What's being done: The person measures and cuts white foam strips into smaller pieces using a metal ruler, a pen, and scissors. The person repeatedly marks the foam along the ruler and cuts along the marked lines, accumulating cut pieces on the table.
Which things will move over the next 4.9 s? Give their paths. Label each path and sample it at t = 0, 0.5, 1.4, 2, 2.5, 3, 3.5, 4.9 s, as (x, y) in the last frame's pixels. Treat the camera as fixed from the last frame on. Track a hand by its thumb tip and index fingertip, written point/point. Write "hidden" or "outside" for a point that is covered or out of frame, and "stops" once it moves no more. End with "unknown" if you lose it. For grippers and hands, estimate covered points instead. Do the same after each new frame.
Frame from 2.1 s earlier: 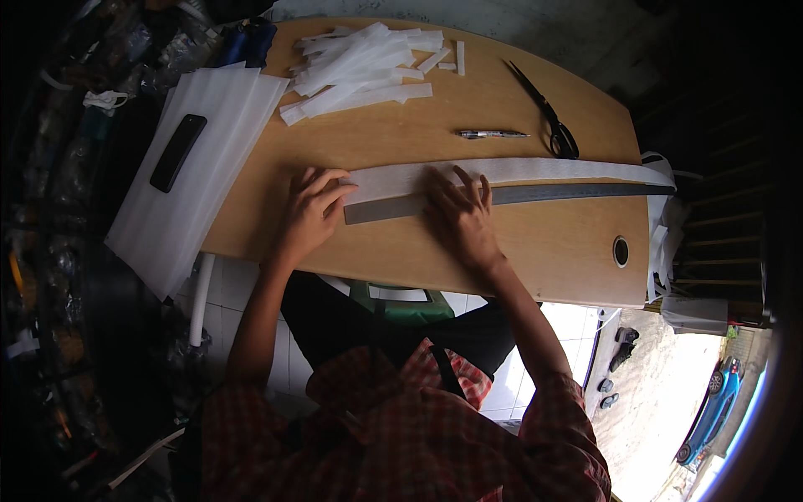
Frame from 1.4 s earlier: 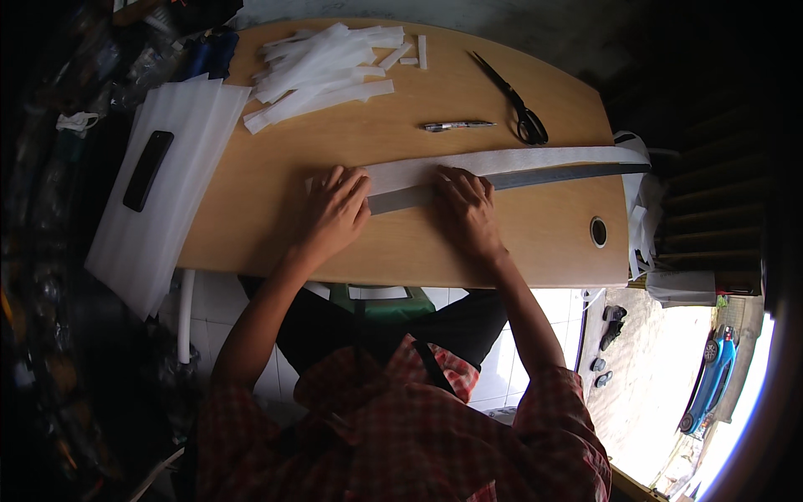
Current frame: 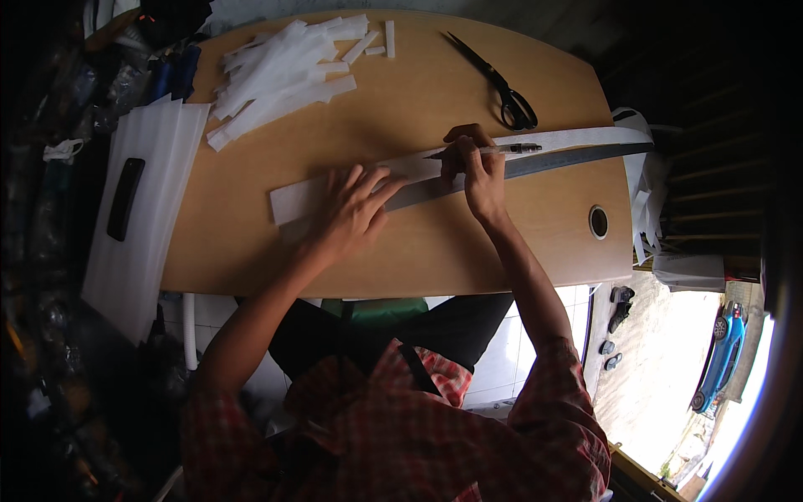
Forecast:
silver and black pen: (484, 151) (458, 181) (459, 184) (460, 182) (456, 184) (465, 142) (398, 118) (398, 118)
large black scissors: (498, 84) (498, 84) (498, 84) (498, 84) (498, 84) (498, 84) (487, 72) (482, 207)
long white foam strip: (449, 159) (449, 159) (449, 159) (449, 159) (449, 159) (449, 159) (470, 156) (457, 78)
left hand: (375, 208)/(402, 181) (378, 210)/(394, 183) (375, 207)/(391, 184) (377, 208)/(392, 184) (378, 208)/(393, 182) (375, 205)/(394, 181) (378, 200)/(391, 175) (340, 106)/(329, 112)
right hand: (460, 134)/(454, 147) (423, 162)/(437, 176) (422, 166)/(435, 179) (422, 166)/(436, 180) (422, 163)/(435, 180) (426, 130)/(436, 137) (472, 97)/(471, 82) (522, 321)/(462, 248)

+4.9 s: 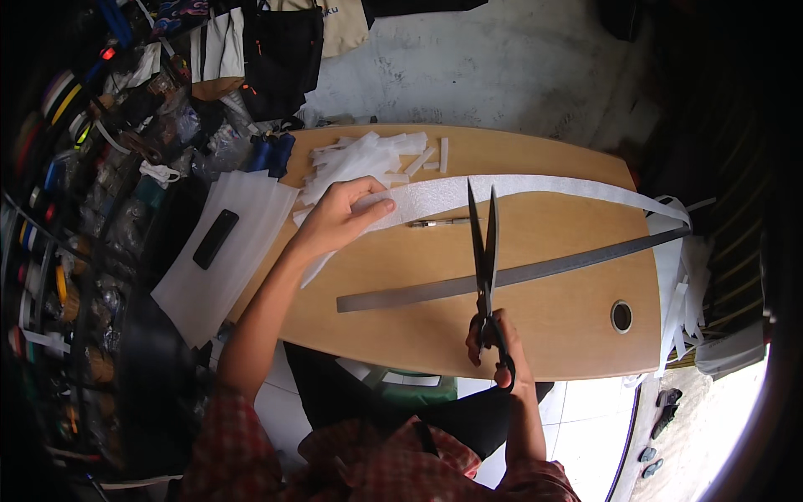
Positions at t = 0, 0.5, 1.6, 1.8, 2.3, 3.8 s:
large black scissors: (486, 289) (441, 338) (437, 316) (424, 295) (429, 291) (408, 353)
long white foam strip: (483, 187) (500, 224) (506, 186) stops
short white foam piece: hidden hidden (379, 306) (379, 311) (368, 301) (385, 242)
left hand: (391, 206)/(385, 209) (415, 257)/(407, 260) (377, 256)/(377, 258) (365, 263)/(370, 266) (339, 251)/(350, 254) (388, 276)/(383, 282)
right hand: (511, 385)/(479, 329) (452, 422)/(449, 378) (415, 385)/(436, 367) (398, 351)/(423, 339) (400, 344)/(426, 332) (398, 422)/(426, 396)

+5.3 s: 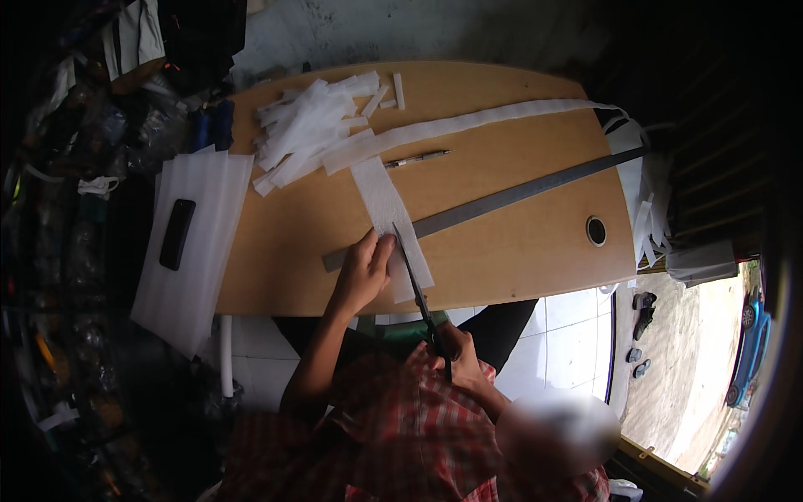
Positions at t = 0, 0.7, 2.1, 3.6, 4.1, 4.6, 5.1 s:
large black scissors: (422, 304) (423, 299) (420, 290) (452, 262) (488, 242) (487, 232) (504, 127)
long white foam strip: (467, 122) (467, 122) (467, 122) (467, 122) (467, 122) (467, 122) (476, 156)
short white foam piece: (386, 226) (389, 243) (394, 275) (381, 288) (371, 253) (328, 131) (296, 163)
narrow white foam piece: hidden hidden hidden (406, 262) (374, 248) (326, 134) hidden
left hand: (392, 238)/(395, 245) (382, 229)/(384, 240) (385, 232)/(381, 249) (399, 258)/(387, 246) (382, 261)/(385, 247) (372, 142)/(367, 106) (397, 196)/(401, 171)
right hand: (426, 368)/(435, 343) (427, 367)/(439, 337) (428, 357)/(439, 329) (462, 317)/(460, 305) (496, 286)/(487, 285) (483, 266)/(487, 274) (499, 155)/(523, 153)

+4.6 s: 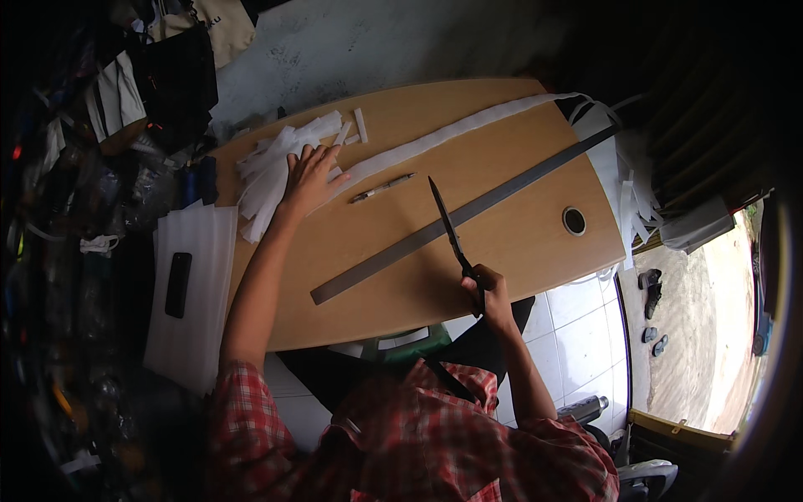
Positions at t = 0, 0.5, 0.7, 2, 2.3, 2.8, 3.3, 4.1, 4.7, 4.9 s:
silver and black pen: (381, 188) (381, 188) (381, 188) (397, 211) (413, 214) (436, 224) (436, 224) (402, 203) (367, 200) (367, 200)
large black scissors: (455, 245) (460, 141) (433, 128) (420, 127) stops
long white foam strip: (447, 133) (436, 176) (427, 188) (422, 203) (431, 203) (441, 198) stops
short white foam piece: (299, 176) (275, 209) stops
left hand: (342, 179)/(332, 145) (372, 226)/(372, 201) (367, 248)/(365, 225) (323, 289)/(335, 270) (342, 282)/(344, 264) (345, 285)/(361, 256) (345, 286)/(360, 257) (351, 285)/(359, 259) (391, 239)/(383, 222) (390, 231)/(384, 218)
right hand: (461, 278)/(469, 285) (462, 169)/(485, 161) (438, 150)/(456, 139) (401, 180)/(388, 209) (422, 188)/(405, 217) (411, 212)/(422, 226) (413, 211)/(423, 226) (393, 188)/(400, 184) (445, 146)/(444, 132) (442, 142)/(446, 131)

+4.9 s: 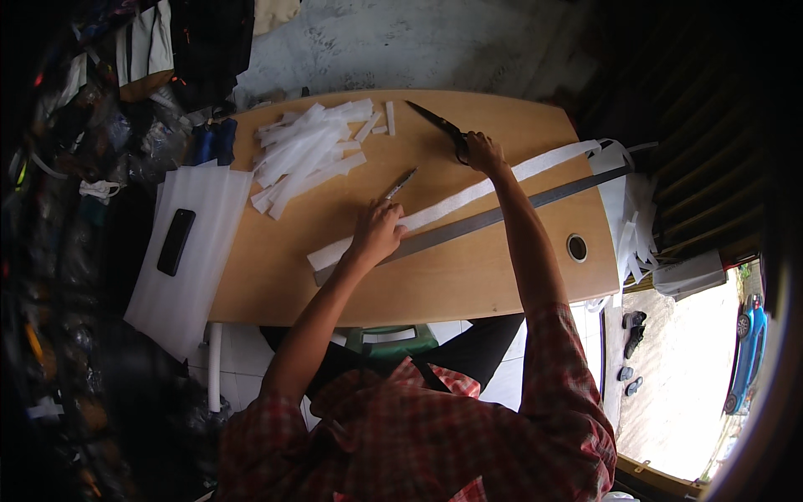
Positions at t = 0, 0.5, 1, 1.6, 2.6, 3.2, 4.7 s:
large black scissors: (452, 131) (484, 166) (443, 302) (431, 300) (428, 294) (418, 257) (444, 276)
long white foam strip: (462, 197) (459, 191) (454, 183) (462, 216) (475, 197) (485, 193) (485, 193)
left hand: (403, 226)/(399, 212) (399, 228)/(396, 226) (389, 217)/(382, 224) (400, 248)/(396, 249) (391, 234)/(384, 248) (353, 233)/(363, 234) (321, 324)/(314, 314)
right hand: (464, 151)/(470, 142) (516, 224)/(486, 209) (463, 361)/(450, 338) (449, 354)/(440, 336) (440, 347)/(443, 336) (398, 324)/(416, 309) (452, 324)/(450, 314)

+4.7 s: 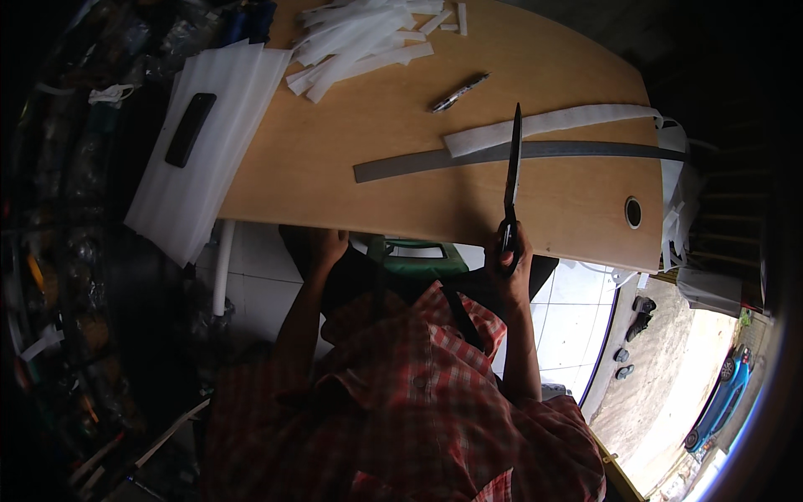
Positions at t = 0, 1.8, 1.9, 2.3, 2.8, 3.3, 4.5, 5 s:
large black scissors: (511, 198) (506, 136) (505, 132) (497, 132) stops
wide white foam piece: hidden hidden hidden (368, 232) (368, 232) (384, 227) (306, 286) (328, 202)
left hand: (344, 228)/(338, 216) (317, 261)/(315, 257) (317, 266)/(315, 262) (317, 278)/(313, 272) (290, 288)/(282, 283) (274, 312)/(285, 294) (315, 285)/(316, 285) (312, 242)/(310, 239)
right hand: (509, 255)/(499, 243) (506, 182)/(522, 175) (504, 181)/(522, 175) (347, 273)/(341, 265) (370, 246)/(369, 233) (374, 244)/(377, 226) (300, 277)/(296, 282) (368, 214)/(357, 202)

